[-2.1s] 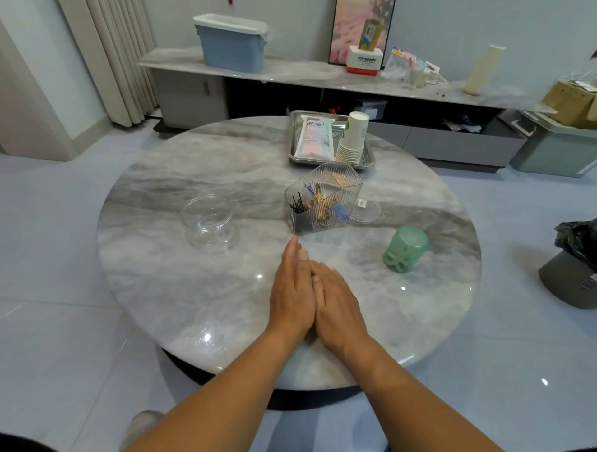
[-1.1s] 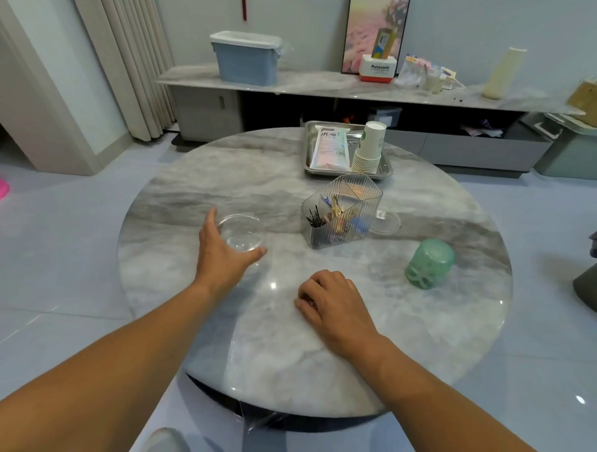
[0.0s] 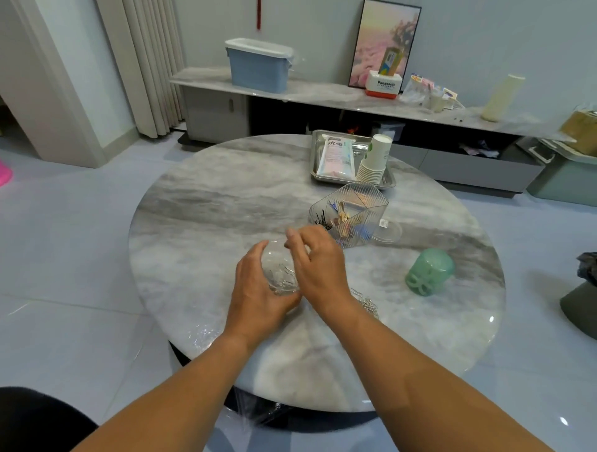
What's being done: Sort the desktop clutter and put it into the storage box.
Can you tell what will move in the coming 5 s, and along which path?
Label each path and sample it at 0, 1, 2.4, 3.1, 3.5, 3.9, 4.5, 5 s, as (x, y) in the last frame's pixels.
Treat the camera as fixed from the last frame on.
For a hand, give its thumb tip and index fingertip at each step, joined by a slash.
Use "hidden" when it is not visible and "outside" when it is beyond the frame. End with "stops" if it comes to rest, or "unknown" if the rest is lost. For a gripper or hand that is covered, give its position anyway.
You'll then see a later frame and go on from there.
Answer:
clear round plastic container: (279, 267) (285, 268) (277, 264) (272, 262) (271, 261) (272, 259) (273, 268) (263, 258)
bunch of metal paper clips: (365, 304) hidden hidden (306, 329) (311, 319) (315, 310) (273, 274) (267, 267)
left hand: (303, 293)/(265, 241) (303, 294)/(266, 242) (301, 283)/(252, 240) (295, 279)/(245, 240) (296, 279)/(246, 240) (295, 280)/(248, 237) (293, 282)/(248, 239) (288, 269)/(230, 239)
right hand: (293, 229)/(292, 251) (324, 290)/(336, 294) (310, 311)/(299, 299) (302, 283)/(298, 272) (312, 340)/(295, 304) (320, 308)/(319, 307) (286, 247)/(284, 243) (312, 286)/(301, 271)

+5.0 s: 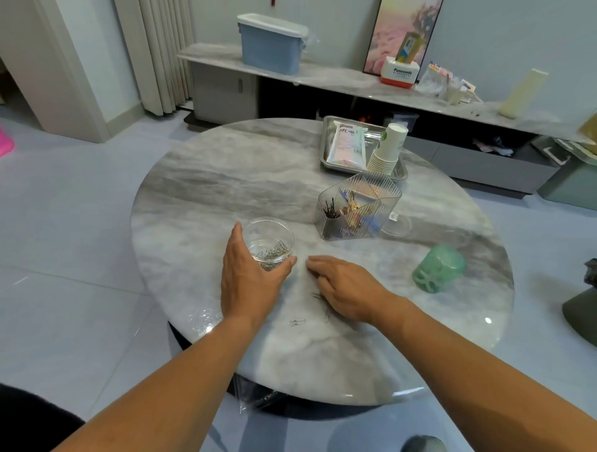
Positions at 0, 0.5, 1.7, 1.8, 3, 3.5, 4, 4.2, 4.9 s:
clear round plastic container: (269, 244) (284, 256) (284, 256) (284, 256) (284, 256) (308, 250) (333, 242) (333, 239) (328, 243)
clear round lid with sticker: (396, 224) (396, 224) (396, 224) (396, 224) (396, 224) (396, 224) (389, 219) (386, 217) (332, 228)
bunch of metal paper clips: (273, 253) (288, 270) (288, 270) (288, 270) (288, 270) (314, 257) (338, 246) (337, 241) (329, 252)
left hand: (295, 257)/(236, 223) (284, 253)/(250, 231) (269, 225)/(273, 227) (263, 227)/(266, 224) (289, 233)/(271, 213) (335, 277)/(293, 207) (358, 269)/(320, 217) (357, 262)/(318, 214) (353, 265)/(324, 218)
right hand: (318, 276)/(307, 260) (296, 320)/(307, 288) (306, 228)/(306, 235) (301, 231)/(297, 233) (355, 266)/(347, 263) (383, 243)/(396, 215) (368, 215)/(399, 200) (364, 221)/(386, 211) (321, 244)/(331, 209)

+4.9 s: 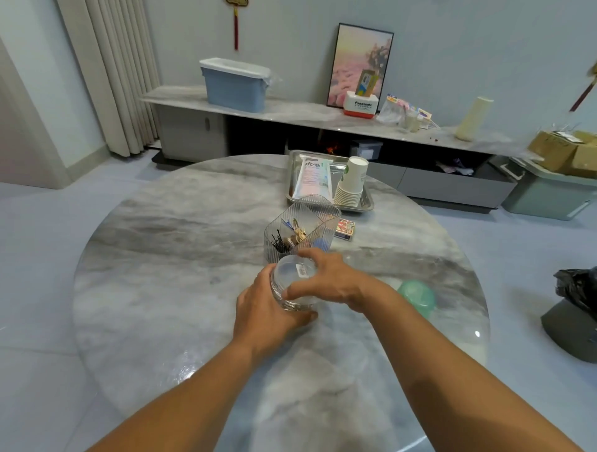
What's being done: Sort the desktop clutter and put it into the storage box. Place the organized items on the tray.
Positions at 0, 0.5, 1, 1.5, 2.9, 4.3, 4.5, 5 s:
clear round plastic container: (291, 291) (298, 276) (289, 281) (281, 298) (199, 236) stops
clear round lid with sticker: (295, 274) (302, 261) (292, 268) (284, 280) (198, 223) stops
bunch of metal paper clips: (290, 303) (303, 282) (297, 296) hidden hidden (200, 249) stops
colorful matchbox: (344, 228) (344, 228) (344, 228) (344, 228) (327, 221) (395, 264) stops
steel tray: (329, 182) (329, 182) (329, 182) (329, 182) (329, 182) (331, 226) (329, 238) (326, 266)
stack of paper cups: (352, 182) (352, 182) (352, 182) (352, 182) (352, 182) (358, 234) (359, 250) (359, 281)
packet of pastel straws: (313, 178) (313, 178) (313, 178) (313, 178) (313, 178) (313, 219) (312, 231) (305, 258)
left hand: (319, 313)/(287, 263) (297, 257)/(284, 236) (266, 249)/(305, 246) (311, 328)/(278, 262) (270, 200)/(267, 176) (312, 267)/(328, 257) (310, 281)/(326, 272) (304, 319)/(322, 312)
right hand: (283, 293)/(294, 251) (286, 247)/(294, 224) (294, 240)/(286, 229) (268, 276)/(287, 262) (316, 223)/(331, 213) (386, 270)/(397, 257) (403, 266)/(402, 263) (398, 265)/(388, 268)

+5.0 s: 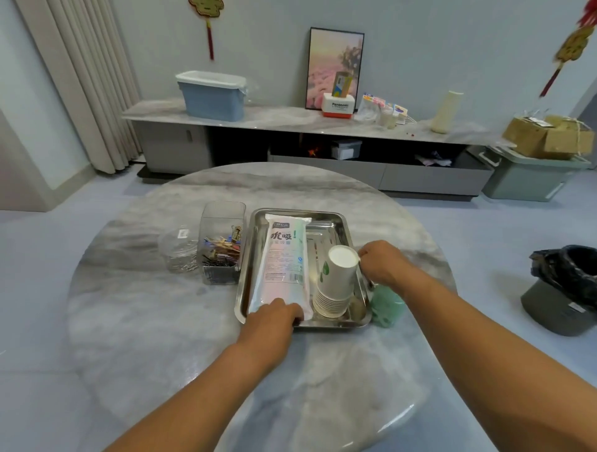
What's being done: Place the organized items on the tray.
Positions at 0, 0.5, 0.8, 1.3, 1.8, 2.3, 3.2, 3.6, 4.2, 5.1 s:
clear round plastic container: (181, 253) (181, 253) (181, 251) (183, 230) (310, 220) (317, 229) (283, 207) (288, 230) (293, 225) (275, 250)
clear round lid with sticker: (179, 240) (179, 240) (180, 241) (180, 221) (309, 211) (318, 222) (283, 199) (287, 224) (294, 218) (275, 245)
bunch of metal paper clips: (184, 263) (186, 262) (188, 262) (188, 234) (309, 226) (316, 236) (297, 235) (287, 235) (293, 232) hidden
clear ribbed desk organizer: (222, 243) (222, 243) (215, 240) (230, 193) (344, 161) (350, 184) (325, 206) (323, 210) stops
colorful matchbox: (372, 263) (372, 262) (372, 261) (372, 261) (372, 261) (372, 261) (372, 261) (372, 261) (334, 184) (273, 228)
stack of paper cups: (337, 281) (336, 294) stops
left hand: (285, 321)/(302, 313) (188, 262)/(175, 234) (187, 271)/(158, 225) (201, 241)/(171, 207) (323, 235)/(299, 195) (325, 241)/(305, 203) (298, 207)/(275, 185) (302, 245)/(283, 204) (309, 245)/(274, 191) (295, 262)/(254, 208)
right hand: (368, 263)/(361, 267) (308, 210)/(299, 209) (238, 234)/(241, 237) (256, 196)/(256, 199) (371, 158)/(369, 171) (372, 188)/(374, 200) (346, 225)/(346, 229) (353, 208)/(357, 223) (334, 202)/(333, 170) (348, 276)/(359, 237)

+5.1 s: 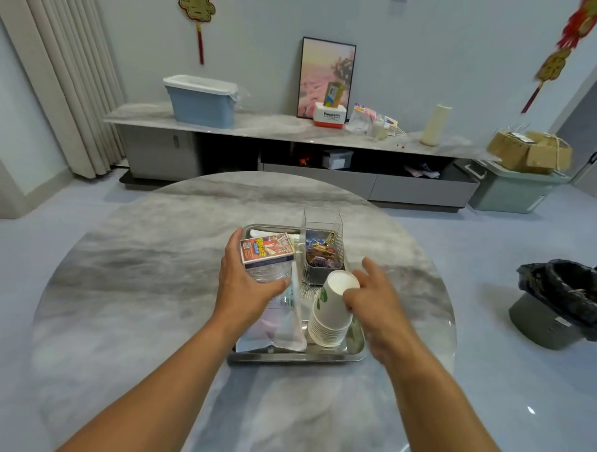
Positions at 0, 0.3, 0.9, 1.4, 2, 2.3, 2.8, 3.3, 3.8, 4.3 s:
clear round plastic container: (269, 271) (273, 282) (325, 310) (334, 332) (327, 333) stops
clear round lid with sticker: (269, 266) (273, 278) (325, 304) (333, 326) (327, 326) stops
colorful matchbox: (267, 250) (274, 261) (326, 284) (334, 308) stops
stack of paper cups: (333, 308) (329, 302) (375, 206) (360, 235) (320, 268) (308, 280) (301, 283) (308, 262) stops
packet of pastel straws: (277, 312) (277, 312) (277, 312) (277, 312) (277, 312) (267, 274) (266, 268) (265, 266) (263, 274) (269, 285)
green plastic jar: (386, 327) (386, 327) (386, 327) (386, 327) (386, 327) (386, 327) (386, 327) (386, 327) (387, 328) (361, 256)
left hand: (290, 285)/(247, 227) (295, 298)/(252, 236) (344, 331)/(313, 260) (349, 341)/(319, 280) (322, 291)/(287, 261) (288, 291)/(289, 260) (294, 303)/(275, 274) (285, 282)/(277, 250) (295, 294)/(288, 259) (261, 288)/(260, 256)
right hand: (346, 301)/(357, 258) (303, 337)/(335, 288) (351, 247)/(376, 222) (361, 272)/(371, 236) (328, 258)/(309, 237) (313, 270)/(291, 253) (309, 275)/(283, 260) (323, 264)/(301, 219) (378, 308)/(373, 293) (356, 261)/(366, 233)

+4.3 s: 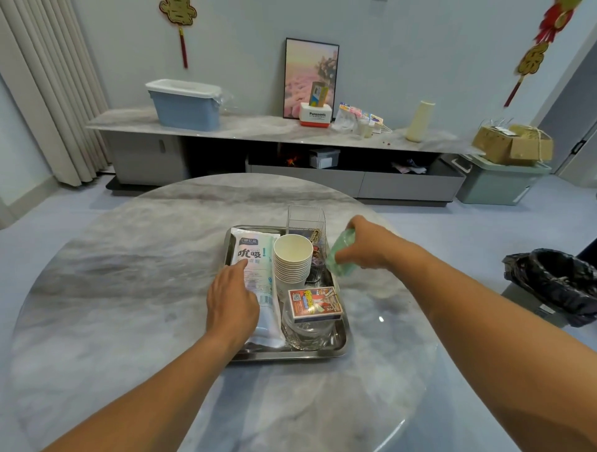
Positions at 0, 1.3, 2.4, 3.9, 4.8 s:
clear round plastic container: (309, 329) (309, 329) (309, 329) (272, 227) (272, 206)
clear round lid with sticker: (310, 322) (310, 322) (310, 322) (273, 224) (273, 204)
clear ribbed desk organizer: (310, 232) (310, 232) (310, 232) (271, 166) (272, 159)
colorful matchbox: (314, 304) (314, 304) (314, 304) (274, 212) (274, 195)
steel tray: (280, 294) (280, 294) (278, 294) (256, 210) (257, 193)
stack of paper cups: (292, 261) (292, 261) (292, 261) (259, 184) (260, 170)
packet of pastel straws: (257, 284) (257, 284) (257, 284) (235, 207) (238, 191)
green plastic jar: (342, 253) (316, 273) (317, 276) (281, 196) (280, 181)
left hand: (244, 288)/(242, 257) (255, 291)/(260, 245) (260, 361)/(238, 305) (238, 240)/(216, 214) (242, 219)/(231, 200)
right hand: (335, 258)/(346, 229) (320, 262)/(328, 256) (350, 324)/(344, 328) (276, 237)/(294, 227) (278, 215)/(295, 208)

